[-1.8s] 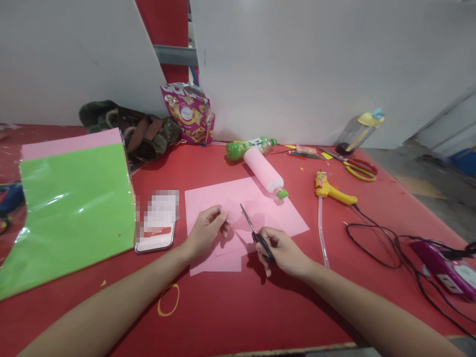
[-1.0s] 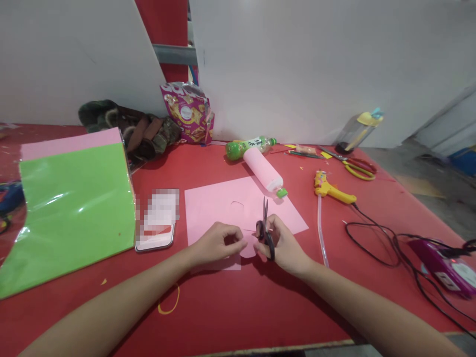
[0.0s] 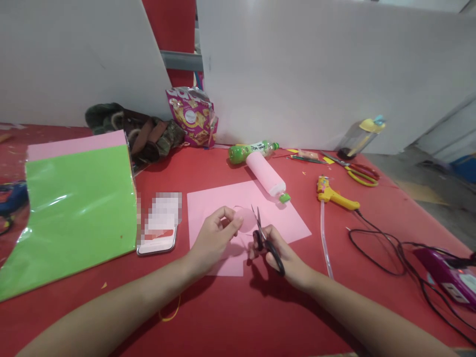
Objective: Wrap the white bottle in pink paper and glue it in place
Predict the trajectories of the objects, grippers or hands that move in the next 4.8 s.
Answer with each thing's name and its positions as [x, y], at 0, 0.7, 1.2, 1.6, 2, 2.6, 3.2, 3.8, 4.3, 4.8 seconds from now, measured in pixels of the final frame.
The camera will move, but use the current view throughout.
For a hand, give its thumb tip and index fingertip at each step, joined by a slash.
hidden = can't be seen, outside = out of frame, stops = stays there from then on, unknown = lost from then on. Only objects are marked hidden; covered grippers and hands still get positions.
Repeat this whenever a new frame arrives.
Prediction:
black-handled scissors: [264, 241] [263, 242] [262, 242] [261, 242] [261, 242] [260, 242] [264, 237] [269, 237] [272, 236] [265, 237]
small pink paper circle: [246, 220] [244, 220] [243, 219] [242, 219] [240, 218] [239, 218] [237, 216] [250, 250] [252, 241] [245, 221]
left hand: [243, 216]/[233, 226] [241, 216]/[231, 227] [241, 216]/[231, 227] [240, 215]/[232, 225] [238, 213]/[230, 223] [236, 211]/[229, 221] [235, 210]/[228, 218] [252, 254]/[258, 232] [254, 244]/[250, 231] [246, 225]/[236, 231]
right hand: [269, 255]/[265, 245] [268, 254]/[265, 248] [265, 251]/[267, 248] [264, 252]/[268, 249] [258, 251]/[268, 249] [256, 254]/[269, 250] [259, 247]/[274, 244] [256, 251]/[274, 237] [258, 247]/[276, 236] [262, 249]/[270, 241]

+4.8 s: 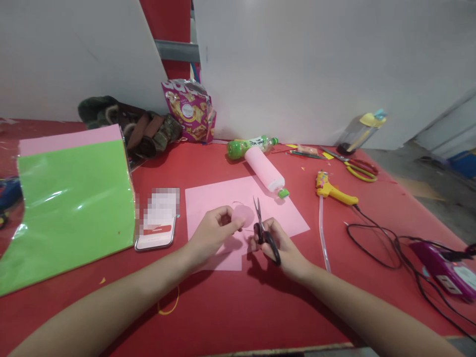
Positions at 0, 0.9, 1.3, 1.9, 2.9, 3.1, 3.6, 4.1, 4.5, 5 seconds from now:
black-handled scissors: [263, 232] [261, 237] [260, 237] [260, 238] [258, 239] [258, 239] [257, 239] [257, 238] [259, 241] [260, 242]
small pink paper circle: [243, 216] [240, 214] [241, 219] [241, 218] [236, 214] [234, 212] [233, 209] [231, 210] [236, 217] [237, 218]
left hand: [244, 220]/[235, 226] [238, 213]/[233, 211] [239, 216]/[234, 213] [239, 216]/[233, 213] [237, 209]/[228, 205] [235, 207]/[226, 203] [234, 204]/[226, 199] [242, 210]/[240, 217] [246, 219]/[243, 225] [245, 222]/[243, 228]
right hand: [261, 244]/[269, 236] [263, 247]/[265, 243] [257, 247]/[264, 244] [259, 246]/[265, 244] [253, 247]/[268, 246] [253, 249]/[267, 246] [252, 248]/[267, 246] [256, 248]/[268, 246] [264, 254]/[267, 248] [267, 255]/[268, 249]

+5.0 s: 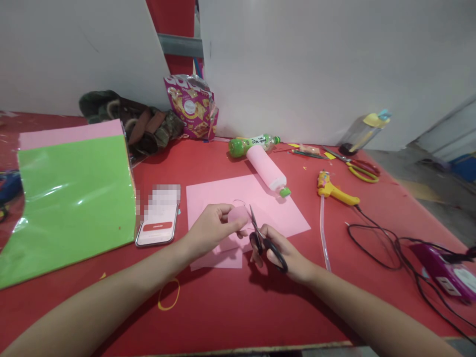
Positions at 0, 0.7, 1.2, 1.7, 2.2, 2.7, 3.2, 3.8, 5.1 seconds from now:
left hand: [246, 220]/[244, 226] [245, 221]/[241, 228] [245, 220]/[242, 226] [243, 217]/[239, 223] [243, 215]/[240, 221] [242, 213]/[234, 226] [242, 215]/[234, 228] [239, 214]/[236, 225] [236, 211]/[236, 218]
right hand: [269, 253]/[269, 247] [267, 248]/[267, 246] [264, 249]/[268, 247] [262, 247]/[270, 244] [259, 245]/[272, 243] [261, 250]/[269, 246] [262, 250]/[269, 246] [263, 248]/[271, 244] [261, 245]/[275, 243]

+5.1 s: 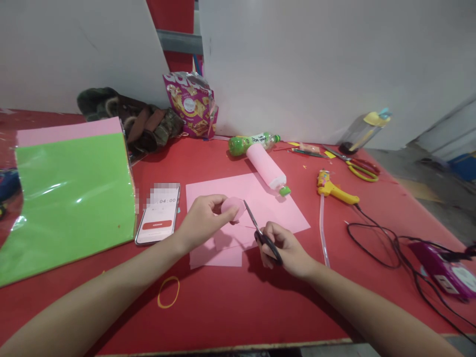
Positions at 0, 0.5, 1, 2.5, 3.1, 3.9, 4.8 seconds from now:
black-handled scissors: [261, 234] [273, 219] [276, 216] [263, 224] stops
pink-wrapped bottle with green cap: [267, 168] [267, 168] [267, 168] [267, 168] [267, 168] [267, 168] [237, 167]
yellow hot glue gun: [331, 187] [331, 187] [331, 187] [329, 185] [310, 189] [287, 200] [301, 187]
left hand: [236, 209]/[235, 216] [237, 204]/[237, 213] [233, 198]/[236, 204] [236, 200]/[227, 209] [231, 202]/[227, 207] [233, 194]/[239, 180] [232, 178]/[241, 160]
right hand: [261, 243]/[275, 242] [286, 217]/[274, 227] [278, 212]/[275, 223] [326, 194]/[327, 184] [319, 203]/[316, 190] [286, 206]/[281, 198] [289, 198]/[287, 190]

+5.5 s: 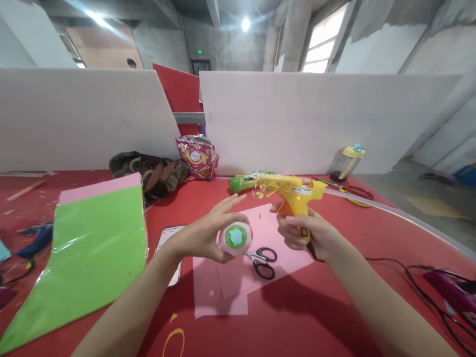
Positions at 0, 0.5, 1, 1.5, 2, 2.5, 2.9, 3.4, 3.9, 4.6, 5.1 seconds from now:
pink-wrapped bottle with green cap: [236, 237] [237, 234] [230, 219] [239, 220] [248, 231] [220, 216] [221, 218] [222, 216] [221, 220] [223, 213] [225, 217]
yellow hot glue gun: [295, 192] [301, 193] [302, 193] [288, 200] [284, 204] [311, 182] [303, 213] [303, 213] [302, 213] [304, 212] [302, 235]
left hand: [229, 251]/[247, 228] [229, 246]/[246, 221] [221, 228]/[233, 213] [241, 234]/[247, 219] [253, 246]/[259, 232] [224, 229]/[239, 213] [221, 230]/[237, 209] [227, 227]/[229, 201] [232, 217]/[222, 194] [233, 226]/[226, 202] [231, 225]/[229, 203]
right hand: [286, 220]/[276, 212] [290, 222]/[280, 213] [287, 212]/[283, 207] [269, 220]/[271, 209] [264, 230]/[267, 221] [300, 199]/[304, 189] [289, 233]/[279, 221] unknown

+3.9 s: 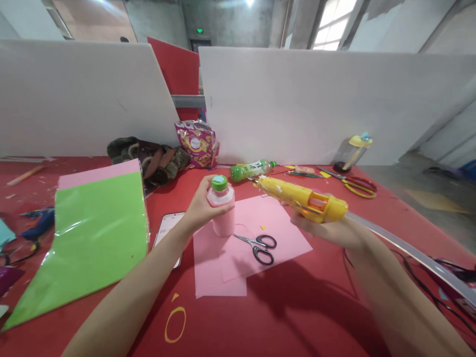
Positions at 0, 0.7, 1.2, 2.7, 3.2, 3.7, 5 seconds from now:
yellow hot glue gun: [306, 201] [307, 200] [304, 223] [300, 226] [302, 226] [303, 220] [284, 215]
left hand: [233, 204]/[223, 182] [234, 213]/[227, 189] [232, 213]/[230, 191] [230, 212]/[230, 190] stops
right hand: [290, 218]/[282, 207] [293, 221]/[282, 215] [299, 232]/[301, 230] [289, 237]/[298, 234] [289, 236]/[294, 234] [291, 228]/[300, 231] [243, 255]/[231, 255]

